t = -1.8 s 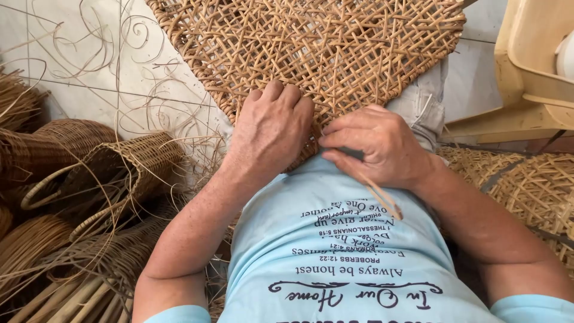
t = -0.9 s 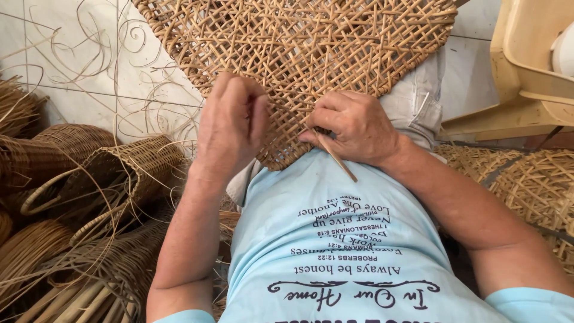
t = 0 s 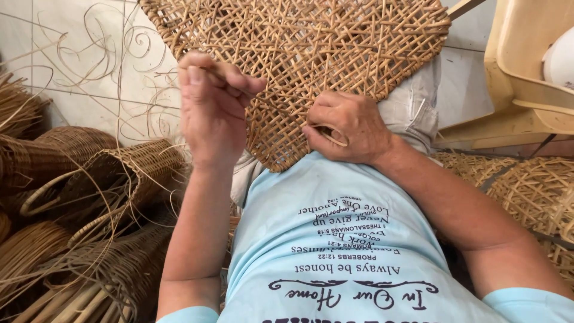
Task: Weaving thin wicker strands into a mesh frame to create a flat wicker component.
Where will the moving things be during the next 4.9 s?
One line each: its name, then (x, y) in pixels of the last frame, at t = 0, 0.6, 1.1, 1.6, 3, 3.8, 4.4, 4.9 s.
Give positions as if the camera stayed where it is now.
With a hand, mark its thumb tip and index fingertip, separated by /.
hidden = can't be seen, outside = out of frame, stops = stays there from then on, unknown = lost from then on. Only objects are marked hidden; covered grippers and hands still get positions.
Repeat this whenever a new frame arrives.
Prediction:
thin wicker strand: (274, 108) (269, 112) (196, 107) hidden (199, 136) (197, 140) (181, 115) (172, 127)
left hand: (189, 71)/(204, 60) (204, 71)/(223, 78) outside unknown
right hand: (302, 127)/(314, 129) (307, 125)/(317, 126) (308, 126)/(322, 129) (311, 125)/(305, 120) (332, 100)/(320, 85) (474, 135)/(476, 98) (312, 94)/(296, 90) (324, 125)/(314, 99)

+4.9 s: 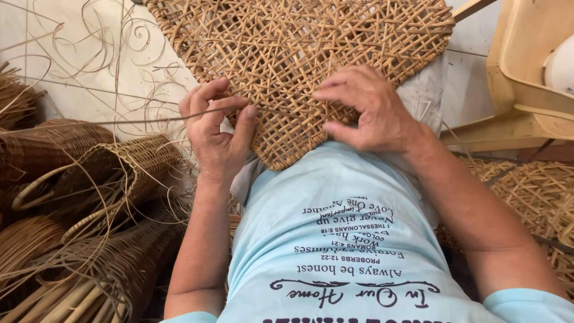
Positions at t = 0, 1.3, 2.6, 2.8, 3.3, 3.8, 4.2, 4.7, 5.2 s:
thin wicker strand: (170, 119) (209, 132) (207, 138) (204, 140) (205, 160) (180, 101) (167, 103) (208, 110) (283, 129)
left hand: (252, 105)/(246, 103) (275, 105)/(270, 105) (281, 111)/(273, 109) (283, 113)/(274, 111) (275, 108)/(269, 110) (249, 103)/(245, 102) (89, 88)/(79, 88) (123, 61)/(65, 50) (253, 47)/(233, 42)
right hand: (326, 122)/(317, 94) (331, 133)/(346, 122) (335, 121)/(350, 120) (339, 116)/(353, 116) (344, 120)/(357, 122) (313, 89)/(311, 92) (278, 102)/(257, 93) (286, 109)/(255, 102) (265, 112)/(261, 97)

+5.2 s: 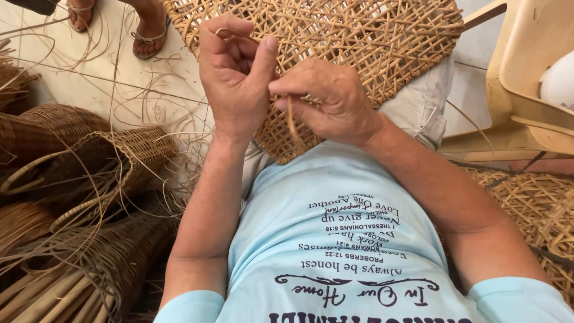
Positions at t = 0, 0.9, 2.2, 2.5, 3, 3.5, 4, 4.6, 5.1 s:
thin wicker strand: (292, 121) (367, 99) (367, 138) (366, 135) (355, 153) (336, 171) (377, 159) (373, 165) (379, 170)
left hand: (268, 37)/(248, 30) (269, 70)/(282, 70) (306, 152)/(324, 139) (312, 154)/(330, 143) (311, 155)/(328, 145) (290, 121)/(290, 110) (274, 101)/(287, 86) (291, 121)/(295, 111) (301, 126)/(294, 97)
right hand: (276, 103)/(272, 88) (308, 92)/(300, 75) (319, 103)/(315, 107) (314, 107)/(313, 114) (307, 125)/(304, 127) (307, 139)/(309, 139) (325, 136)/(317, 132) (326, 145)/(318, 143) (324, 121)/(315, 120)

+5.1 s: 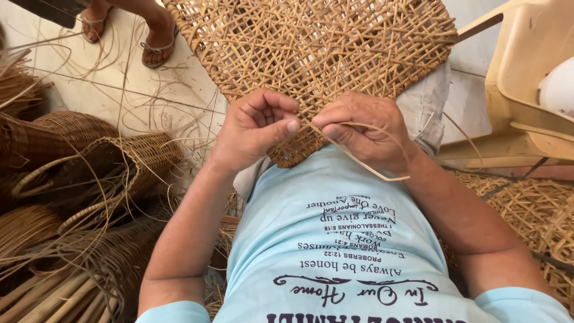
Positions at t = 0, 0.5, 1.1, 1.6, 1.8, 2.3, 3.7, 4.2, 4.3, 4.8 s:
square woven wicker panel: (305, 47) (305, 39) (306, 51) (306, 45) (306, 34) (310, 36) (314, 32) (312, 34) (313, 32) (320, 23)
thin wicker strand: (377, 170) (371, 151) (344, 126) (326, 105) (334, 144) (350, 165) (354, 165) (350, 143) (339, 131) (331, 147)
left hand: (302, 130)/(296, 103) (322, 144)/(322, 116) (320, 163)/(317, 160) (321, 162)/(316, 160) (320, 163)/(317, 160) (319, 172)/(314, 155) (305, 124)/(304, 113) (306, 123)/(304, 120) (307, 124)/(303, 116) (328, 148)/(327, 140)
right hand: (323, 125)/(315, 123) (340, 102)/(332, 98) (315, 104)/(309, 116) (302, 98)/(301, 108) (304, 124)/(301, 124) (313, 145)/(305, 143) (328, 128)/(320, 126) (324, 115)/(315, 113) (326, 111)/(316, 109) (329, 103)/(321, 101)

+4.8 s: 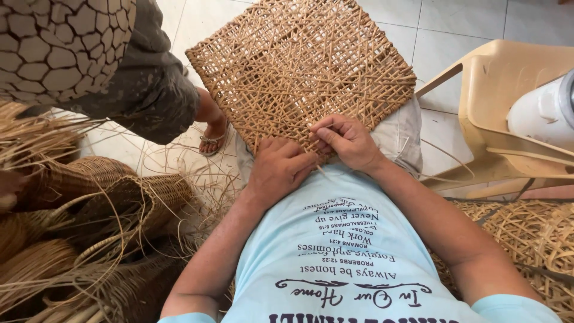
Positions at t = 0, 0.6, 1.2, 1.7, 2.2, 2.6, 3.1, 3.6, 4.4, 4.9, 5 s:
thin wicker strand: (321, 167) (318, 168) (322, 154) (335, 148) (347, 178) (340, 180) (338, 178) (318, 181) (261, 130) (287, 138) (295, 140)
left hand: (317, 164)/(316, 159) (311, 170)/(309, 171) (313, 174)/(312, 172) (315, 172)/(310, 171) (314, 170)/(309, 172) (293, 149)/(294, 147) (297, 143)/(290, 143) (296, 142)/(286, 142) (209, 106)/(200, 105) (282, 114)/(272, 90) (283, 107)/(288, 102)
right hand: (317, 132)/(310, 131) (307, 130)/(302, 133) (302, 127)/(300, 133) (303, 146)/(299, 146) (307, 158)/(306, 160) (308, 161)/(305, 162) (307, 161)/(304, 162) (303, 163)/(300, 151) (300, 153)/(301, 149) stops

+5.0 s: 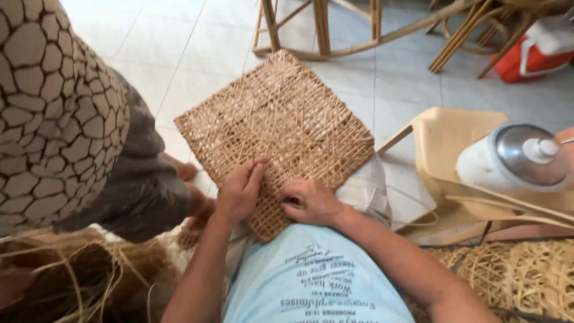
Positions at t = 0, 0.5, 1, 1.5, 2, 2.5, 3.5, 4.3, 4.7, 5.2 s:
thin wicker strand: (274, 193) (268, 195) (270, 191) (272, 198) (236, 188) (229, 185) (252, 211) (214, 256) (218, 192) (194, 175)
left hand: (261, 163)/(266, 158) (239, 163)/(253, 181) (243, 176)/(258, 169) (237, 172)/(251, 193) (160, 165)/(176, 178) (126, 157)/(152, 170) (263, 188)/(253, 191) (265, 193)/(255, 193) (260, 187)/(239, 172) (248, 185)/(227, 161)
right hand: (281, 206)/(281, 201) (282, 204)/(284, 200) (280, 201)/(283, 198) (280, 203)/(285, 200) (282, 201)/(288, 199) (275, 203)/(287, 199) (279, 199)/(283, 194) (313, 154)/(310, 149) (338, 127)/(348, 103) (339, 130)/(351, 107)

